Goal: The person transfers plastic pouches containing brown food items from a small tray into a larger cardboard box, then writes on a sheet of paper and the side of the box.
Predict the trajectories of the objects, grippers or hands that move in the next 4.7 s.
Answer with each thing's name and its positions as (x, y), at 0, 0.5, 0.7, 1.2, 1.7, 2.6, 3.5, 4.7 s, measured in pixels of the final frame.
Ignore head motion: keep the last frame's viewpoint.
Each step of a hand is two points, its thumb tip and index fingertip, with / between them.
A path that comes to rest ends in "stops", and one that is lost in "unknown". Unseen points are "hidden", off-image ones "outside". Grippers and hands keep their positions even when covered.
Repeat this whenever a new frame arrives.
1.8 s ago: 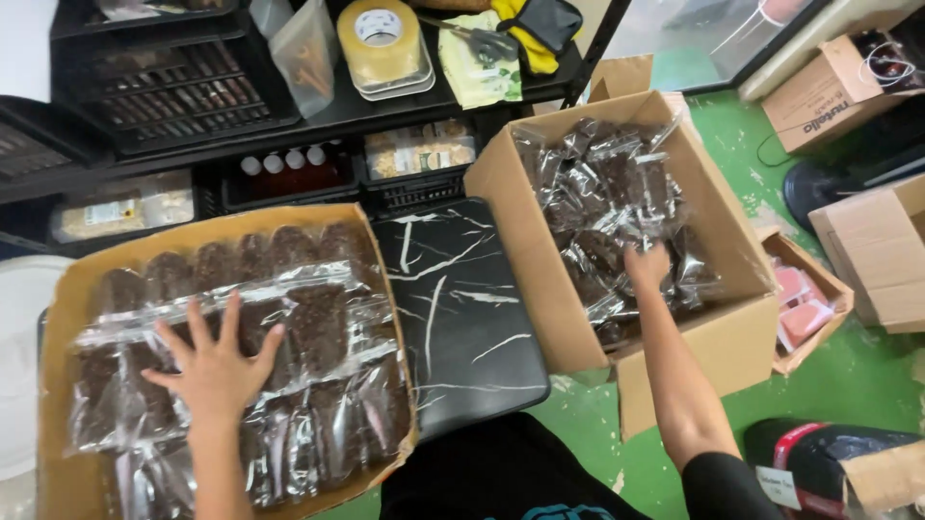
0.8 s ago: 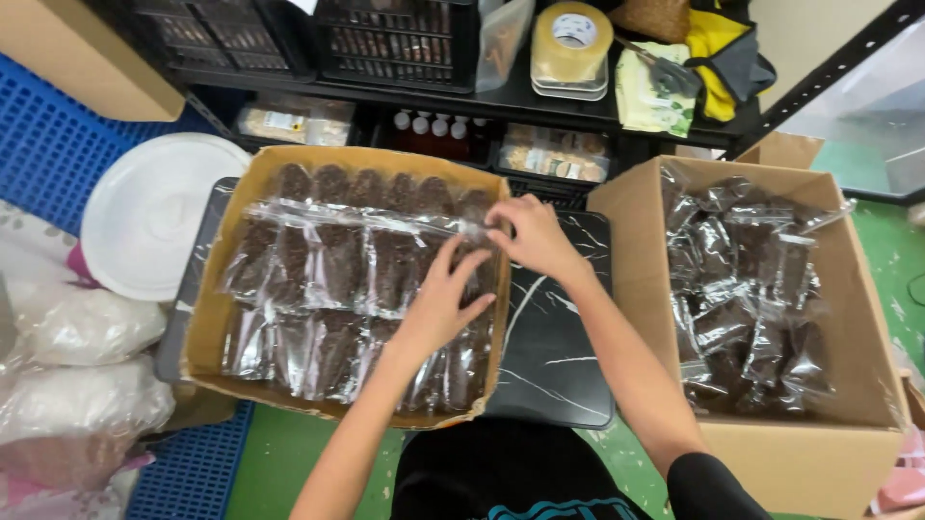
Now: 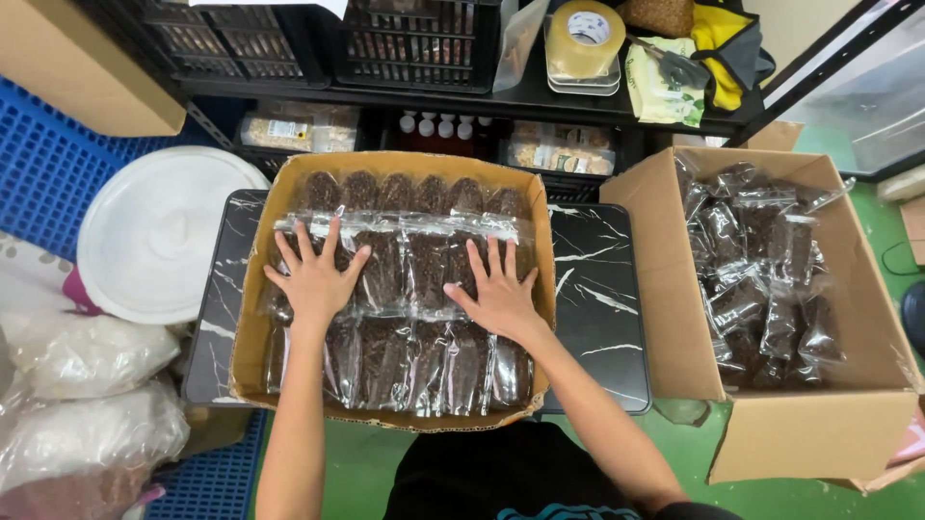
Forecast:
clear pouch of brown food: hidden hidden hidden hidden (792, 340) (851, 239) (270, 343) (265, 349)
clear pouch of brown food: hidden hidden hidden hidden (788, 290) (852, 175) (103, 223) (310, 307)
clear pouch of brown food: hidden hidden hidden hidden (741, 303) (723, 210) (135, 362) (195, 422)
clear pouch of brown food: hidden hidden hidden hidden (760, 300) (743, 215) (115, 384) (172, 444)
left hand: (368, 249)/(336, 222) (367, 223)/(335, 188) (537, 198)/(532, 163) (739, 296)/(700, 281) (799, 318)/(721, 283) (770, 195)/(744, 165) (59, 379)/(33, 305) (167, 447)/(179, 361)
right hand: (446, 286)/(468, 245) (532, 259)/(529, 235) (669, 248)/(665, 230) (798, 322)/(816, 331) (798, 294)/(786, 321) (863, 243)/(823, 231) (325, 361)/(282, 353) (313, 325)/(335, 295)

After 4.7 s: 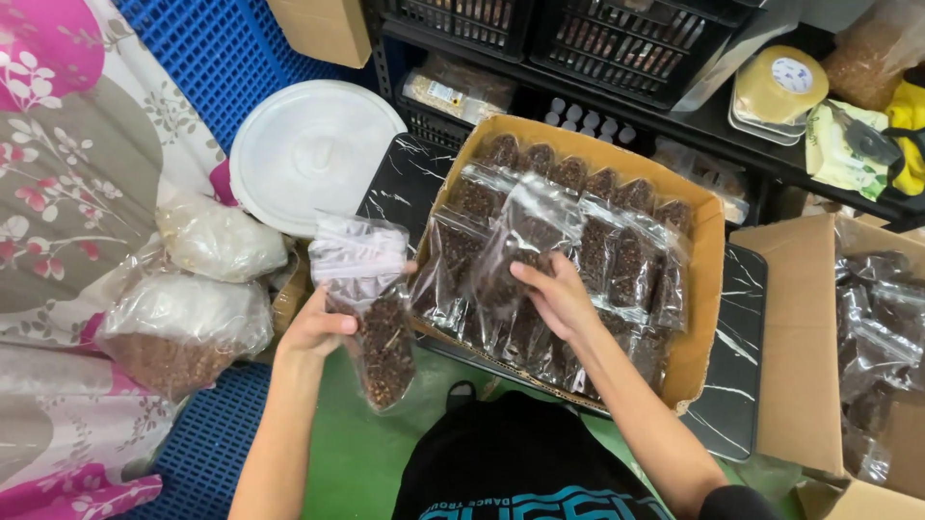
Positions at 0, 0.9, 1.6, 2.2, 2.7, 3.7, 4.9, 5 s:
clear pouch of brown food: (520, 246) (504, 300) (520, 317) (484, 288) stops
clear pouch of brown food: (373, 318) (442, 303) (483, 237) (519, 312) (519, 312) (519, 312) hidden hidden
clear pouch of brown food: (379, 325) (448, 310) (493, 241) (581, 336) (587, 340) stops
left hand: (381, 325)/(396, 256) (452, 318)/(444, 264) (502, 257)/(485, 246) (487, 263)/(484, 227) (490, 284)/(490, 232) (695, 342)/(719, 281) (885, 353)/(880, 293) (895, 350)/(854, 274)
right hand: (508, 264)/(521, 246) (522, 294)/(534, 289) (529, 318)/(549, 357) (580, 344)/(604, 317) (565, 347)/(551, 307) (713, 326)/(715, 291) (914, 324)/(914, 336) (922, 323)/(919, 329)

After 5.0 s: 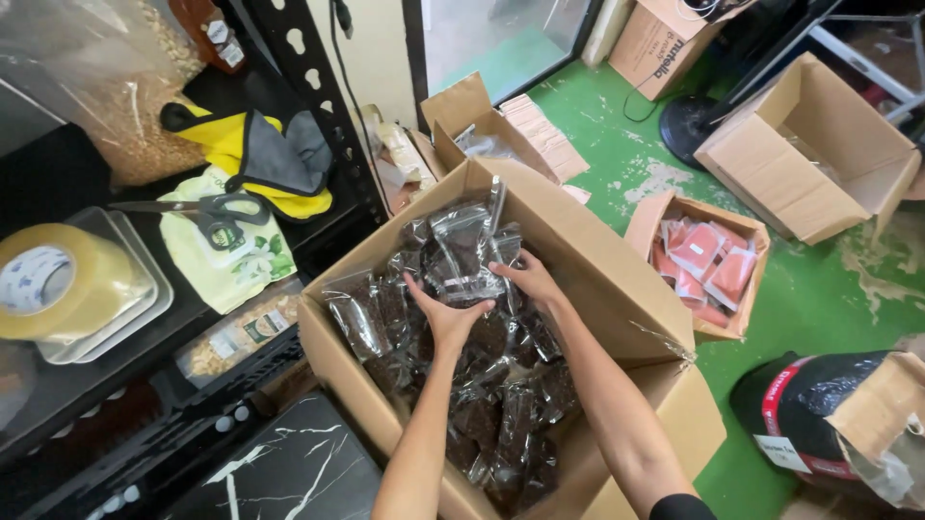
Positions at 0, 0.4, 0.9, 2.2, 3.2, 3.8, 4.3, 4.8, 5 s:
clear pouch of brown food: (502, 253) (489, 276) outside outside outside outside stops
clear pouch of brown food: (460, 253) (437, 271) outside outside outside outside outside outside outside
clear pouch of brown food: (471, 300) (478, 360) outside outside outside outside outside outside outside
left hand: (495, 309)/(408, 275) (499, 362)/(443, 284) outside outside outside outside outside outside outside
right hand: (485, 263)/(497, 252) (473, 314)/(489, 266) outside/(205, 454) outside outside outside outside outside outside

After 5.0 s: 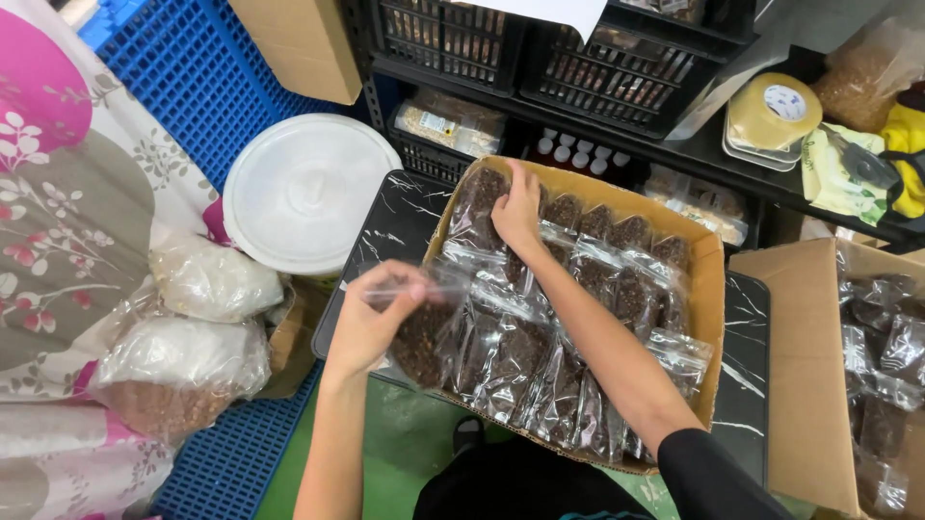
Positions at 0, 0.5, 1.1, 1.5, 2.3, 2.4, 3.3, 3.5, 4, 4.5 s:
clear pouch of brown food: (478, 217) (478, 193) stops
clear pouch of brown food: (423, 332) (546, 275) (519, 218) (520, 202) hidden hidden hidden hidden (519, 196) (519, 196)
clear pouch of brown food: hidden hidden hidden hidden hidden outside outside outside (789, 262) (570, 233)
clear pouch of brown food: hidden hidden hidden hidden hidden hidden (871, 415) outside (649, 261) (415, 299)
clear pouch of brown food: hidden hidden hidden hidden hidden hidden (888, 423) outside (685, 281) (425, 315)
left hand: (429, 289)/(431, 286) (595, 355)/(596, 332) (481, 228)/(473, 181) (475, 231)/(472, 184) (867, 333)/(871, 324) (857, 356)/(857, 347) (897, 431)/(870, 397) outside/(920, 327) (656, 280)/(614, 221) (415, 315)/(364, 279)
right hand: (506, 198)/(506, 159) (573, 224)/(516, 240) (506, 189)/(540, 156) (511, 167)/(537, 146) (914, 342)/(906, 335) (900, 386)/(891, 379) (891, 446)/(870, 453) outside (740, 298)/(772, 227) (609, 232)/(574, 213)

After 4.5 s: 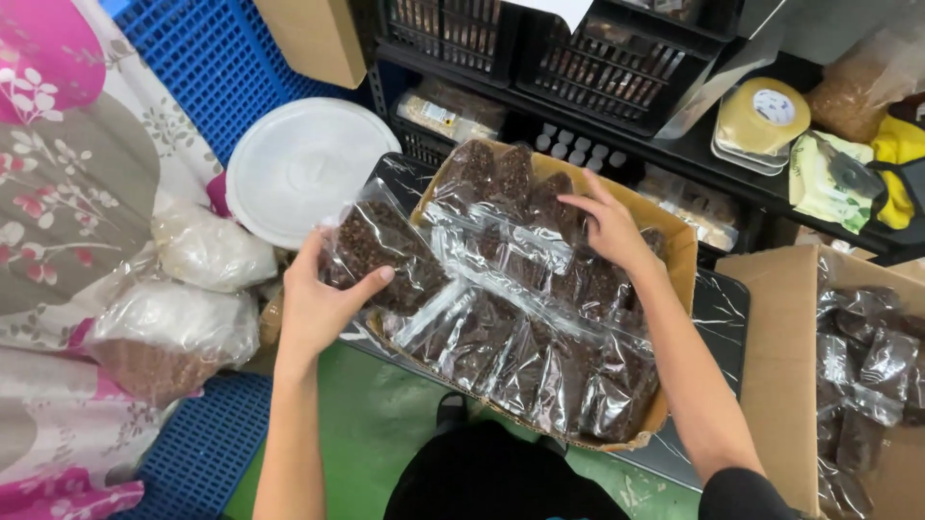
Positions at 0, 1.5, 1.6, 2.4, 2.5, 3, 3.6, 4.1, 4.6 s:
clear pouch of brown food: (551, 217) (537, 197) stops
clear pouch of brown food: (387, 260) (588, 215) (576, 212) stops
clear pouch of brown food: (393, 272) (463, 257) (494, 256) (642, 216) (659, 224) (650, 255) (642, 256) stops
clear pouch of brown food: hidden hidden hidden hidden hidden hidden hidden (838, 430) (804, 442)
left hand: (385, 273)/(341, 238) (466, 237)/(434, 207) (501, 225)/(474, 201) (665, 203)/(642, 188) (668, 209)/(670, 195) (604, 237)/(614, 212) (691, 264)/(722, 237) (832, 371)/(840, 346) (776, 394)/(788, 347)
right hand: (591, 221)/(557, 199) (582, 190)/(618, 173) (545, 223)/(570, 170) (656, 238)/(695, 188) (655, 230)/(697, 190) (627, 246)/(654, 223) (708, 245)/(727, 225) (854, 431)/(844, 431) (823, 459)/(804, 469)

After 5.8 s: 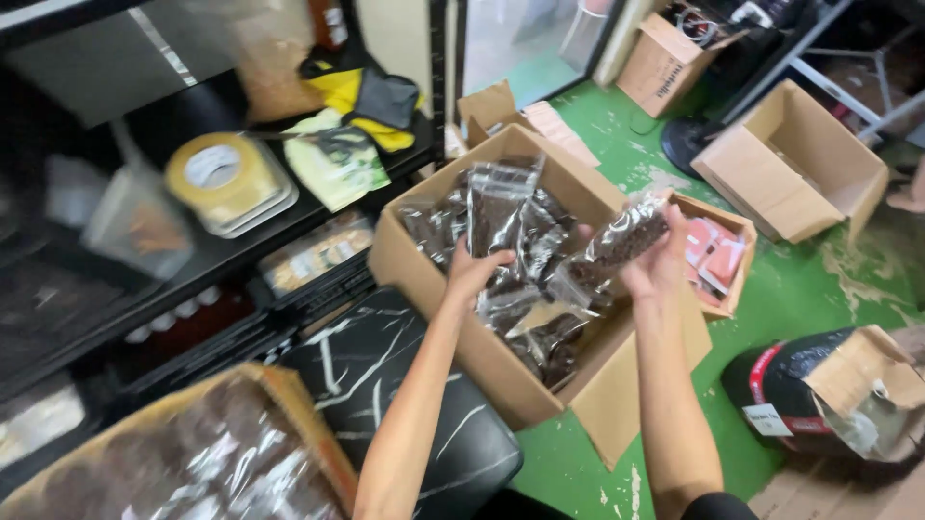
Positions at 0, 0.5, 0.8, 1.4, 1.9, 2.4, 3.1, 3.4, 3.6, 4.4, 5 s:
clear pouch of brown food: (610, 253) (290, 435) (209, 472) (189, 462) (151, 508) stops
clear pouch of brown food: (503, 209) (21, 449) outside outside outside outside outside outside outside outside outside
clear pouch of brown food: (494, 214) outside outside outside outside outside outside outside outside outside outside
left hand: (518, 253)/(476, 233) (80, 500)/outside outside outside outside outside outside outside outside outside outside
right hand: (672, 203)/(644, 199) (302, 401)/(305, 324) (151, 449)/(182, 365) (138, 457)/(154, 399) outside outside outside outside outside outside outside

